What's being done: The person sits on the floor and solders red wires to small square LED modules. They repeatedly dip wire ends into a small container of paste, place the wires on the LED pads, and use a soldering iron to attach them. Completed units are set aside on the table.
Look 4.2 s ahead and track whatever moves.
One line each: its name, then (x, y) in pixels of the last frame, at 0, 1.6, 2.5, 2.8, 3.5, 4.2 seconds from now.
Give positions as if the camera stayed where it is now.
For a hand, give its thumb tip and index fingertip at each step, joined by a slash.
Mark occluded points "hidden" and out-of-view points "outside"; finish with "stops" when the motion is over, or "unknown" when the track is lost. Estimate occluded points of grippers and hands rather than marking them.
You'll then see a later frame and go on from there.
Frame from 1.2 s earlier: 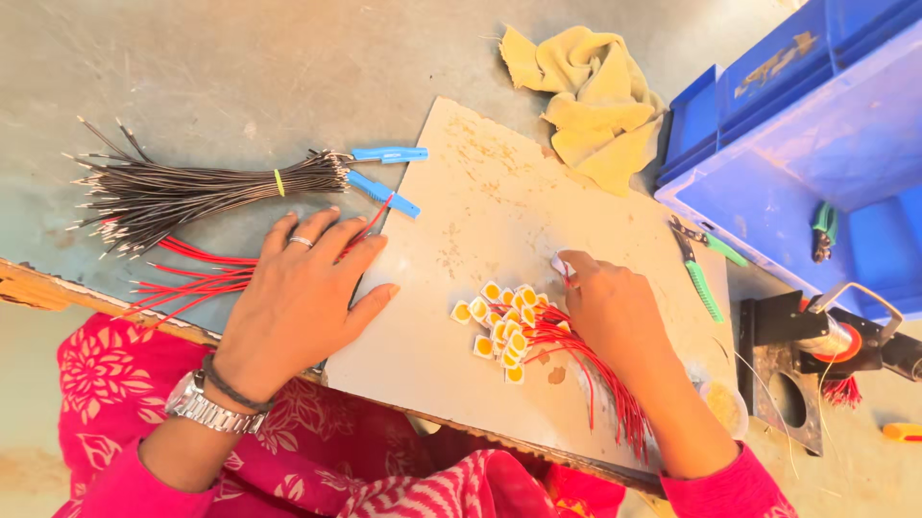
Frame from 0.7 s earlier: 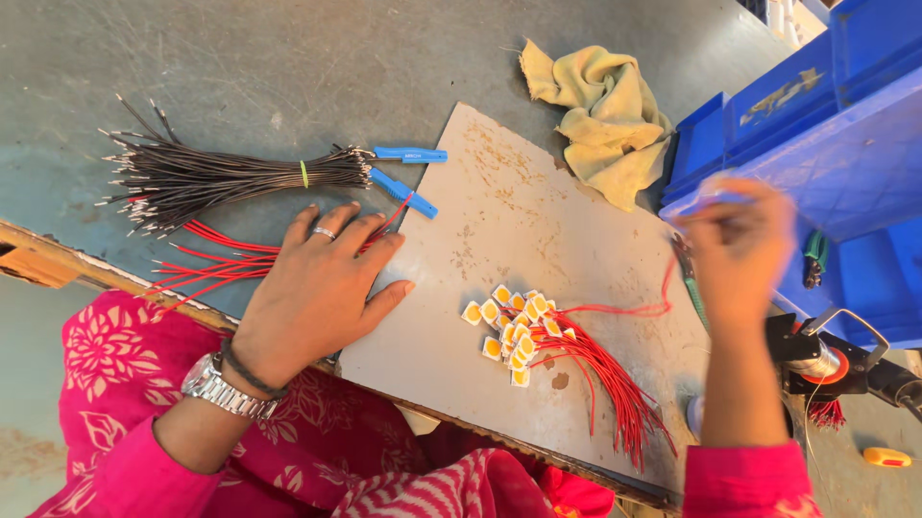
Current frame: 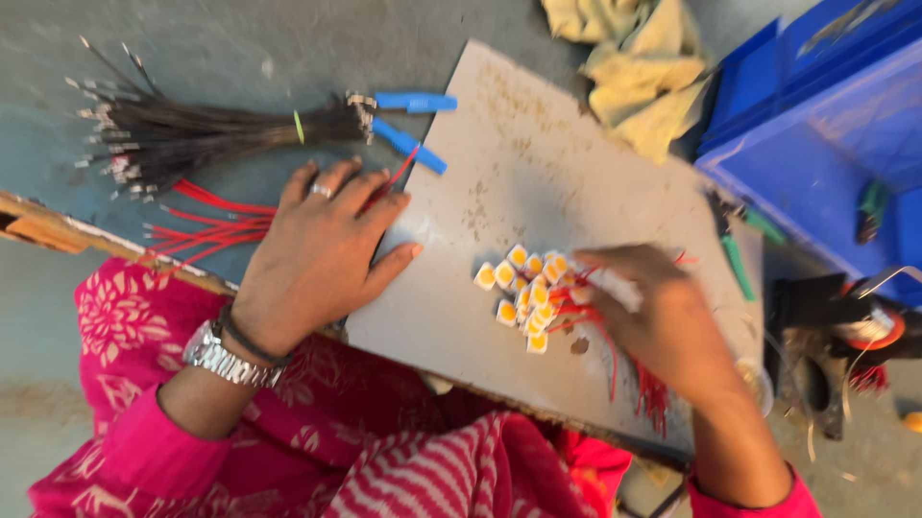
bundle of black wires: (230, 134) (230, 134) (315, 230) (254, 192) (393, 427) (362, 436)
small bundle of red wires: (252, 224) (252, 224) (328, 207) (315, 178) (210, 35) (210, 35)
right hand: (596, 298)/(590, 261) (584, 313)/(598, 270) (508, 383)/(510, 382) (500, 402)/(497, 393) (500, 413)/(505, 407) (419, 471)/(411, 467)

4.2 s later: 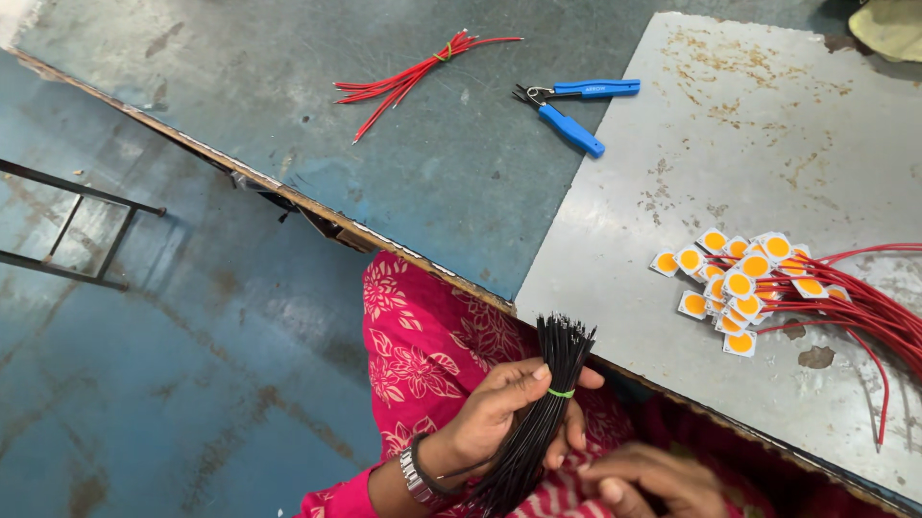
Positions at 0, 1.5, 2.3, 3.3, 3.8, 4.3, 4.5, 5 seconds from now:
bundle of black wires: (536, 420) (536, 445) (537, 448) (549, 432) (545, 432) (529, 427) stops
left hand: (542, 364)/(592, 380) (562, 416)/(579, 401) (561, 429)/(572, 409) (571, 447)/(579, 420) (565, 414)/(566, 402) (560, 408)/(563, 402) (557, 400)/(561, 412) (555, 401)/(555, 414)
right hand: (602, 478)/(593, 472) (578, 415)/(587, 392) (572, 414)/(582, 394) (581, 425)/(585, 403) (583, 414)/(572, 409) (581, 414)/(571, 405) stops

